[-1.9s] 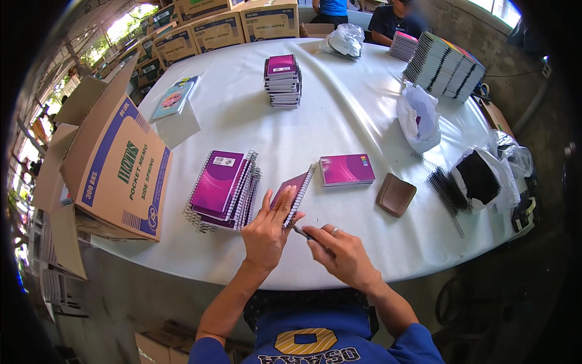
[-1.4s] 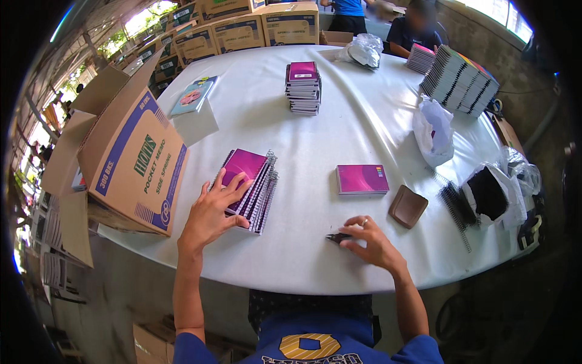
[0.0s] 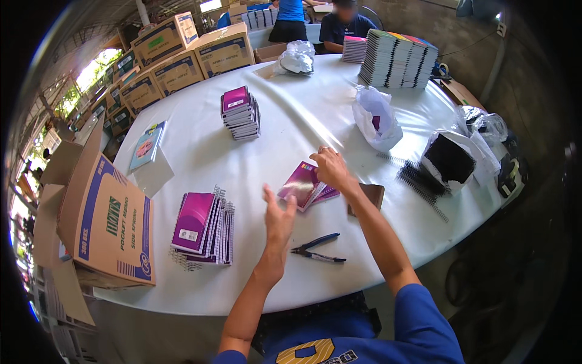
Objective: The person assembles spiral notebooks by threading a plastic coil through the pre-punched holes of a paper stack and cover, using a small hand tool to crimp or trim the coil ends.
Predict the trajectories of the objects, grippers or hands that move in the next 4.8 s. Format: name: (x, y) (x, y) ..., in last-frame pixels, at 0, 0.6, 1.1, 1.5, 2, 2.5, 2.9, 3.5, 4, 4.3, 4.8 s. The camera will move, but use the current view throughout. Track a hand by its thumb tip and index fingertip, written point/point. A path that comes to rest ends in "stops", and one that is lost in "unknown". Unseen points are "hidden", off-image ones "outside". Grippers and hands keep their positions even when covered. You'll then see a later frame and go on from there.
purple punched notebook: (301, 185) (298, 189) (289, 183) (274, 234) (284, 247) (284, 251) (276, 252) (279, 253) (277, 249) (276, 248) (273, 248)
black spiral coil: hidden hidden hidden hidden hidden hidden (387, 177) (312, 242) (311, 239) (307, 237) (314, 236)
left hand: (288, 195)/(264, 181) (283, 190)/(279, 196) (290, 222)/(283, 203) (257, 236)/(226, 211) (290, 247)/(278, 216) (293, 250)/(294, 223) (295, 250)/(290, 221) (293, 250)/(295, 220) (294, 246)/(293, 219) (295, 247)/(296, 217) (297, 248)/(299, 222)
right hand: (312, 173)/(307, 165) (309, 190)/(315, 179) (292, 177)/(298, 170) (290, 226)/(292, 219) (289, 253)/(289, 243) (405, 180)/(406, 178) (379, 189)/(376, 182) (317, 238)/(304, 237) (311, 241)/(304, 236) (310, 244)/(307, 230) (307, 244)/(304, 233)

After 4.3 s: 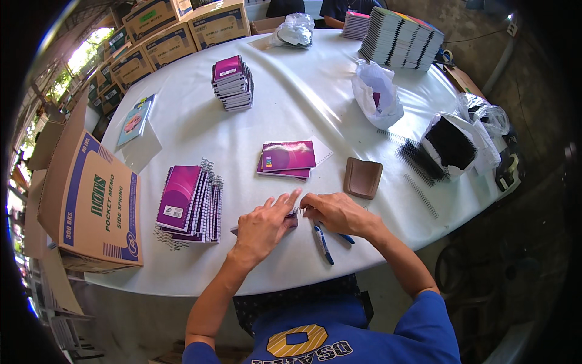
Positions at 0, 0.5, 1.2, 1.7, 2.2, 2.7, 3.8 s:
blue-handled pliers: (326, 239) (326, 239) (326, 239) (326, 239) (326, 239) (326, 239) (290, 236)
purple punched notebook: (271, 223) (268, 223) (274, 225) (268, 223) (271, 218) (276, 219) (263, 201)
brown rubber pad: (363, 177) (363, 177) (305, 216) (293, 204) (291, 199) (275, 204) (371, 162)
black spiral coil: (305, 212) (312, 212) (330, 223) (312, 214) (301, 206) (287, 216) (271, 200)
left hand: (291, 222)/(294, 190) (293, 223)/(297, 196) (289, 234)/(284, 197) (273, 229)/(265, 197) (275, 222)/(229, 182) (271, 221)/(234, 187) (276, 219)/(261, 198)
right hand: (307, 220)/(305, 205) (305, 219)/(302, 208) (324, 210)/(310, 202) (307, 201)/(297, 202) (308, 191)/(292, 196) (287, 197)/(281, 196) (305, 256)/(285, 235)

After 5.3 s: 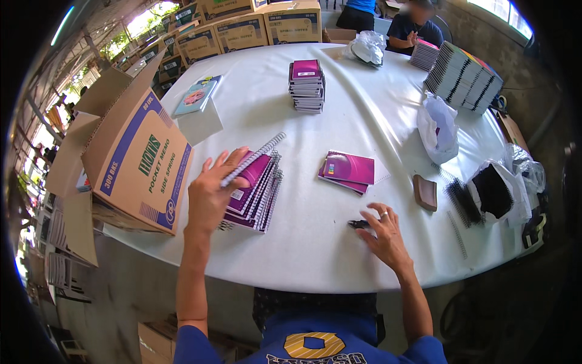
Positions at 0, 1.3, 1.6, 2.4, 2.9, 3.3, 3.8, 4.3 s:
blue-handled pliers: (362, 224) (373, 231) stops
purple punched notebook: (249, 163) (232, 174) (234, 176) (275, 211) (318, 227) (316, 233) (323, 215) (319, 228)
black spiral coil: (255, 158) (211, 175) (214, 178) (261, 200) (309, 221) (308, 233) (322, 210) (342, 215)
purple cover sheet: (349, 167) (352, 168) (364, 163) (280, 211) (322, 230) (322, 234) hidden hidden
left hand: (248, 188)/(244, 152) (215, 163)/(205, 135) (224, 176)/(217, 146) (266, 208)/(256, 142) (317, 248)/(307, 198) (318, 244)/(316, 204) (322, 244)/(306, 196) (318, 228)/(321, 202)
right hand: (355, 229)/(358, 205) (366, 171)/(378, 170) (379, 166)/(386, 165) (308, 196)/(312, 178) (329, 216)/(331, 209) (331, 220)/(331, 211) (321, 221)/(326, 213) (324, 228)/(321, 217)

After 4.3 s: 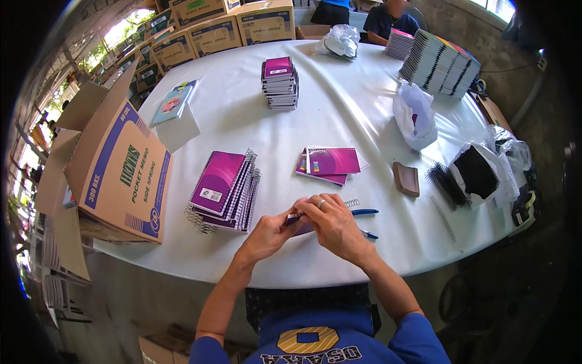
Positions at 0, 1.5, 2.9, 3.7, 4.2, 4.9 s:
blue-handled pliers: (363, 223) (303, 213) (346, 223) (360, 231) stops
purple punched notebook: (302, 224) (299, 220) (308, 211) (297, 223) (320, 223) (315, 219)
brown rubber pad: (406, 179) (406, 179) (406, 179) (406, 179) (406, 179) (320, 203)
black spiral coil: (324, 209) (315, 210) (313, 207) (316, 213) (324, 222) (317, 217)
left hand: (301, 224)/(302, 198) (297, 227)/(293, 211) (299, 225)/(295, 204) (292, 227)/(296, 211) (303, 231)/(311, 211) (298, 222)/(290, 191)
right hand: (307, 223)/(303, 213) (312, 220)/(305, 203) (339, 236)/(354, 223) (303, 217)/(299, 214) (411, 193)/(401, 170) (315, 210)/(305, 202)

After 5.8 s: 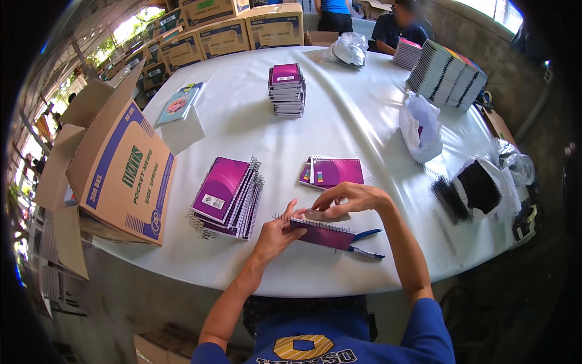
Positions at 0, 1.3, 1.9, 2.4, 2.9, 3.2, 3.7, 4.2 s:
purple punched notebook: (320, 235) (321, 216) (320, 214) (323, 232) (314, 233) (317, 232) (342, 228) (340, 231)
brown rubber pad: (326, 216) hidden hidden (375, 174) stops
black spiral coil: (314, 224) (295, 206) (292, 205) (287, 214) (284, 220) (288, 220) (280, 218) (268, 214)
left hand: (304, 230)/(295, 197) (324, 226)/(325, 208) (322, 223)/(324, 209) (319, 227)/(321, 206) (315, 230)/(317, 213) (315, 231)/(317, 215) (310, 236)/(309, 222) (319, 231)/(315, 210)
right hand: (326, 216)/(316, 208) (329, 224)/(324, 200) (315, 218)/(315, 191) (324, 219)/(315, 197) (317, 224)/(311, 196) (316, 230)/(310, 202) (295, 230)/(287, 212) (273, 219)/(273, 209)

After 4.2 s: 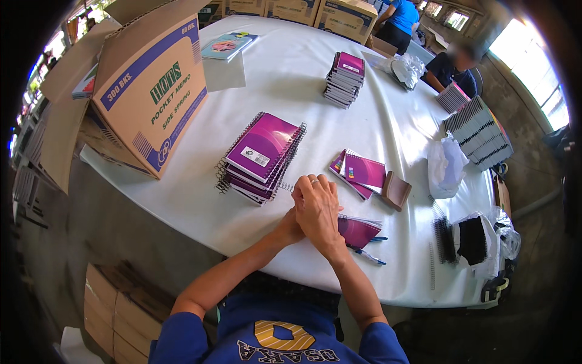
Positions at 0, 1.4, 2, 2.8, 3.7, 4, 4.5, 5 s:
purple punched notebook: (351, 229) (338, 227) (341, 226) (354, 232) stops
black spiral coil: (287, 187) (305, 201) (313, 196) (330, 198) (323, 196) (322, 202) (320, 200) (317, 200)
left hand: (329, 222)/(330, 201) (330, 219)/(336, 207) (334, 226)/(342, 212) (340, 228)/(348, 220) (342, 231)/(348, 221) (342, 233)/(349, 226) (339, 235)/(345, 228) (337, 236)/(340, 231)
right hand: (293, 195)/(297, 184) (338, 210)/(340, 196) (346, 217)/(348, 193) (354, 220)/(360, 192) (349, 221)/(355, 192) (348, 221)/(356, 192) (343, 221)/(352, 192) (341, 225)/(348, 196)

